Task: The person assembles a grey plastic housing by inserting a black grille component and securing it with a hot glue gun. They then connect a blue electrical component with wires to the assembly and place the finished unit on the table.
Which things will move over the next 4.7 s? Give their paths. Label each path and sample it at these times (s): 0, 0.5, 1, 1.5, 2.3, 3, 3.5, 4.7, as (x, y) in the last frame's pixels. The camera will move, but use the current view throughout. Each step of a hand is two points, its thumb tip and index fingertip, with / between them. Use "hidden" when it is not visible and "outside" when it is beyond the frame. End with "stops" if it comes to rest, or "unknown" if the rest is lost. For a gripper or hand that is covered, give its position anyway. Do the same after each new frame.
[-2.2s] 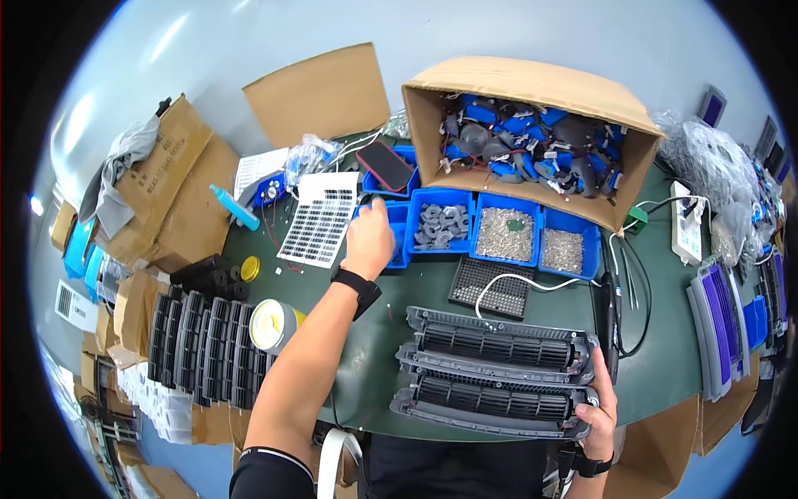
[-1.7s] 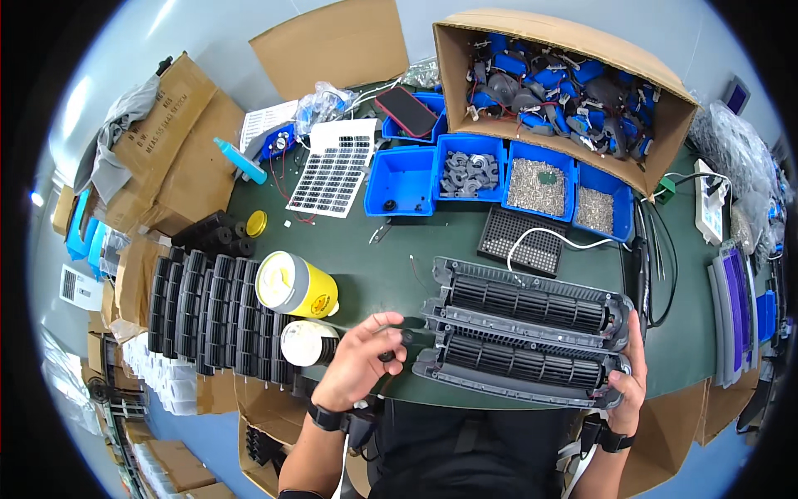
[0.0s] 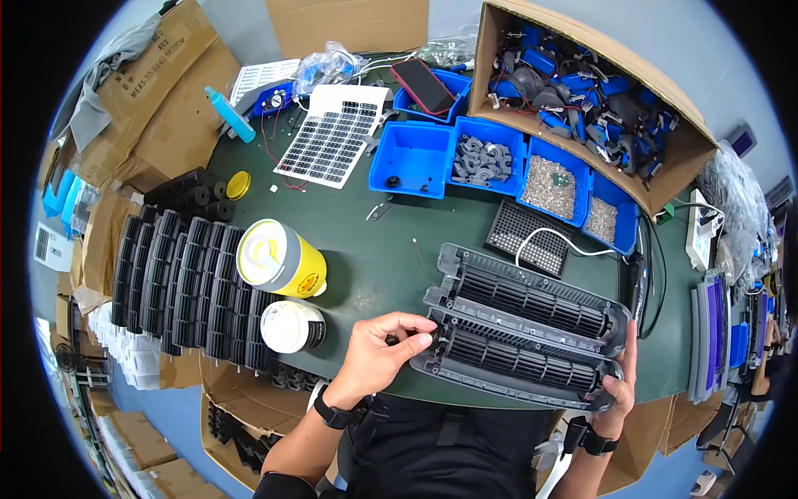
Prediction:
left hand: (427, 334)/(430, 323) (428, 337)/(429, 326) (428, 340)/(431, 330) (430, 343)/(431, 328) (431, 341)/(423, 324) (435, 336)/(423, 318) (433, 345)/(424, 316) (401, 333)/(404, 307)

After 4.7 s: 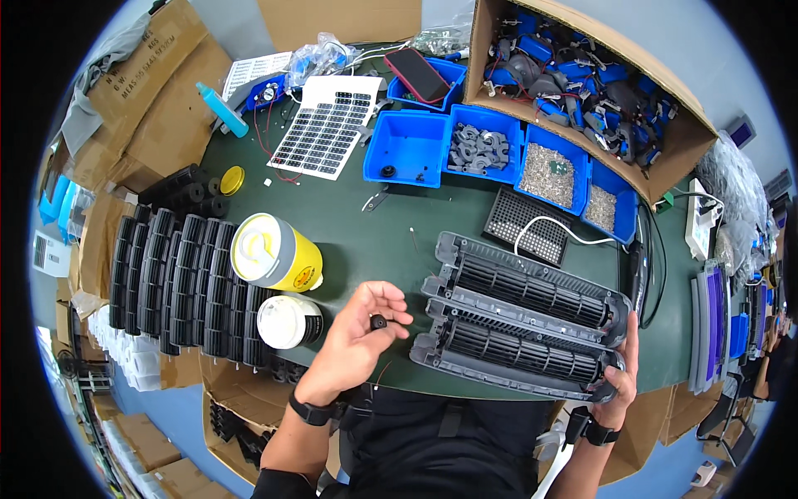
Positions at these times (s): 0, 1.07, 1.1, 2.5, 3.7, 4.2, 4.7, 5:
grey plastic housing with black fan roller: (520, 356) (510, 373) (510, 373) (513, 373) (519, 367) (512, 367) (511, 362) (506, 365)
grey plastic housing with black fan roller: (529, 292) (520, 310) (520, 310) (521, 308) (527, 303) (522, 303) (523, 299) (517, 304)
small black round bushing: (378, 322) (422, 259) (423, 260) (436, 269) (448, 264) hidden hidden hidden
left hand: (399, 327)/(401, 299) (421, 269)/(423, 249) (422, 268)/(423, 248) (431, 276)/(433, 256) (444, 275)/(443, 248) (408, 298)/(401, 270) (479, 164)/(484, 144) (468, 166)/(480, 157)
right hand: (611, 373)/(627, 311) (607, 383)/(621, 328) (608, 383)/(621, 329) (608, 383)/(621, 326) (613, 375)/(629, 319) (606, 379)/(617, 322) (601, 378)/(615, 316) (592, 382)/(611, 321)

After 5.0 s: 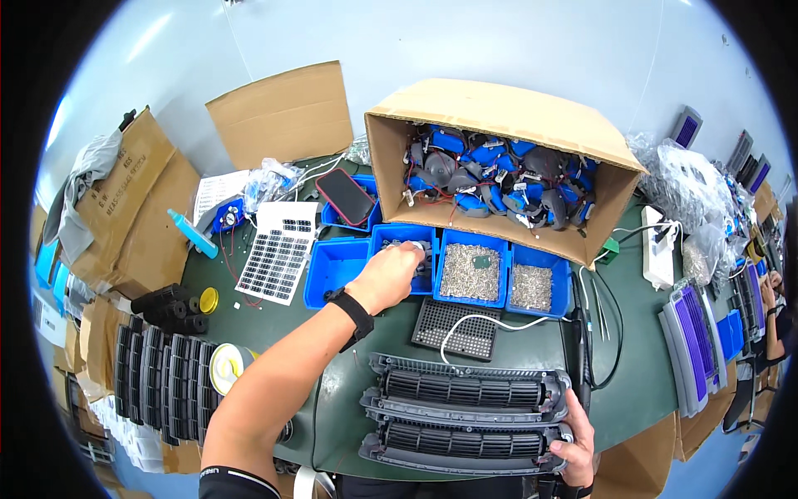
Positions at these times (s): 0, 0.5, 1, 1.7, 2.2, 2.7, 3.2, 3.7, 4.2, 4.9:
small grey plastic clip: hidden hidden (354, 423) (350, 427) (380, 425) (385, 430) stops
small grey plastic clip: hidden hidden (337, 416) (335, 416) (343, 422) (351, 427) (358, 431) (363, 376) (384, 375) (387, 379)
left hand: (403, 274)/(414, 263) (396, 255)/(408, 233) (347, 425)/(345, 401) (340, 421)/(341, 401) (377, 435)/(370, 414) (383, 431)/(383, 421) (354, 435)/(354, 421) (354, 386)/(358, 368) (382, 381)/(383, 366) outside/(452, 479)
right hand: (553, 448)/(568, 387) (555, 448)/(566, 385) (564, 440)/(574, 379) (568, 437)/(582, 375) (565, 439)/(577, 377) (564, 438)/(575, 377) (565, 436)/(576, 377) (564, 438)/(575, 379) (565, 440)/(575, 382) (559, 437)/(570, 377)

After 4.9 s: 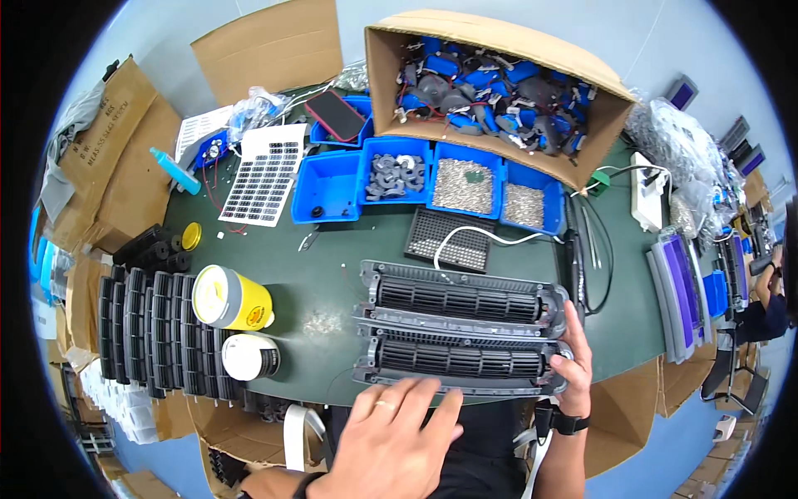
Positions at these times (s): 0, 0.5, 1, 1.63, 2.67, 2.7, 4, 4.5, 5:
black electric screwdriver: (575, 268) (575, 268) (575, 268) (684, 249) (540, 204) (540, 206) (476, 193) (424, 194) (420, 216)
left hand: (447, 433)/(455, 394) (446, 340)/(461, 312) (442, 338)/(452, 324) (441, 351)/(465, 327) (450, 364)/(477, 330) (450, 364)/(477, 330) (480, 341)/(481, 334) (481, 353)/(476, 357) (482, 356)/(479, 352)
right hand: (556, 361)/(563, 302) (547, 364)/(557, 303) (574, 305)/(577, 263) (683, 231)/(681, 198) (518, 201)/(524, 195) (517, 202)/(523, 195) (427, 233)/(438, 201) (381, 237)/(389, 210) (370, 261)/(372, 236)

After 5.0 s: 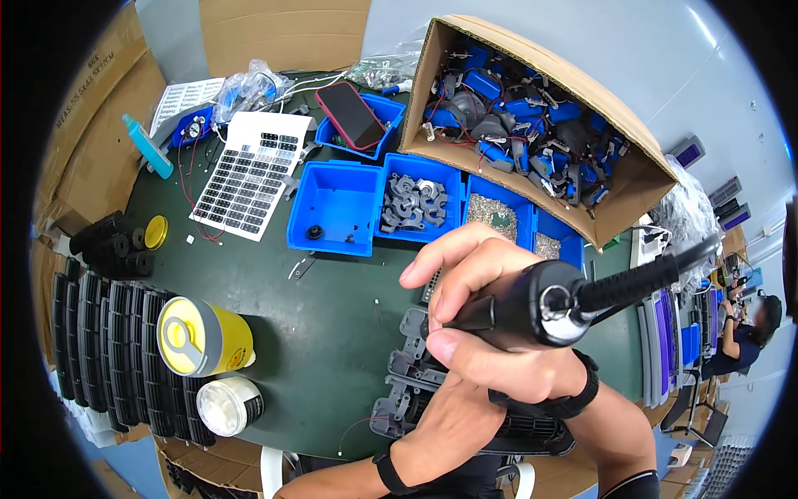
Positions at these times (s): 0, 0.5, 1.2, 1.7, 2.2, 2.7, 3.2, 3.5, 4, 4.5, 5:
black electric screwdriver: (517, 309) (508, 297) (523, 274) (507, 311) (497, 315) (513, 240) (503, 243) (502, 248) (504, 252) (559, 325) (528, 346)
left hand: (493, 411)/(489, 407) (492, 408)/(500, 387) (490, 411)/(497, 392) (484, 403)/(498, 385) (483, 404)/(493, 391) (484, 407)/(501, 385) (491, 408)/(497, 389) (489, 407)/(497, 388) (480, 407)/(494, 389) (494, 396)/(505, 378) (498, 387)/(516, 355)
right hand: (435, 348)/(446, 321) (412, 355)/(435, 296) (438, 302)/(468, 264) (413, 356)/(432, 320) (417, 363)/(427, 330) (447, 261)/(464, 238) (438, 265)/(459, 241) (435, 267)/(457, 246) (430, 272)/(448, 244) (467, 352)/(503, 316) (446, 373)/(467, 342)

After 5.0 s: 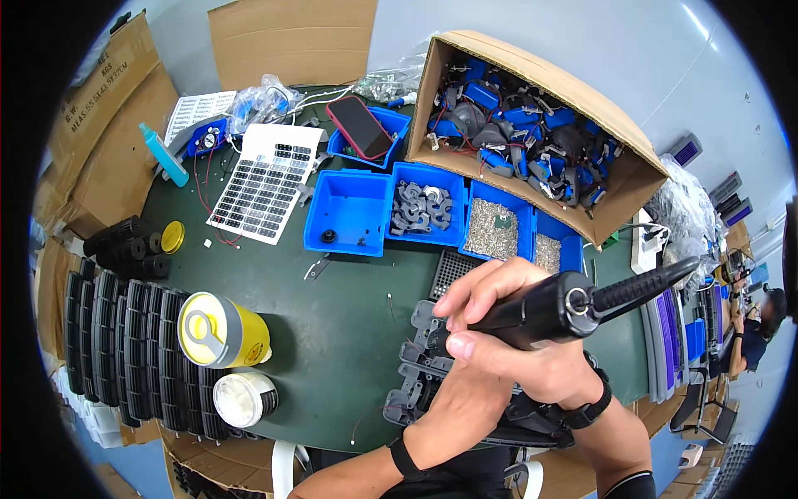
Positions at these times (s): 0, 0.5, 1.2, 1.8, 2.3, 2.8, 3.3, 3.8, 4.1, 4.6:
black electric screwdriver: (521, 318) (501, 347) (527, 250) (505, 242) (485, 234) (511, 236) (533, 249) (503, 240) (492, 238) (507, 233)
left hand: (503, 377)/(519, 347) (501, 386)/(517, 352) (496, 394)/(501, 382) (493, 393)/(502, 380) (465, 400)/(472, 369) (419, 419)/(403, 381) (433, 403)/(413, 374) (431, 408)/(413, 380) (430, 409)/(413, 377) (430, 406)/(416, 374)
right hand: (450, 348)/(468, 319) (425, 376)/(439, 352) (475, 260)/(495, 238) (456, 250)/(475, 231) (435, 245)/(449, 229) (460, 248)/(480, 225) (476, 255)/(499, 234) (460, 247)/(478, 224) (440, 248)/(458, 232) (456, 240)/(477, 221)

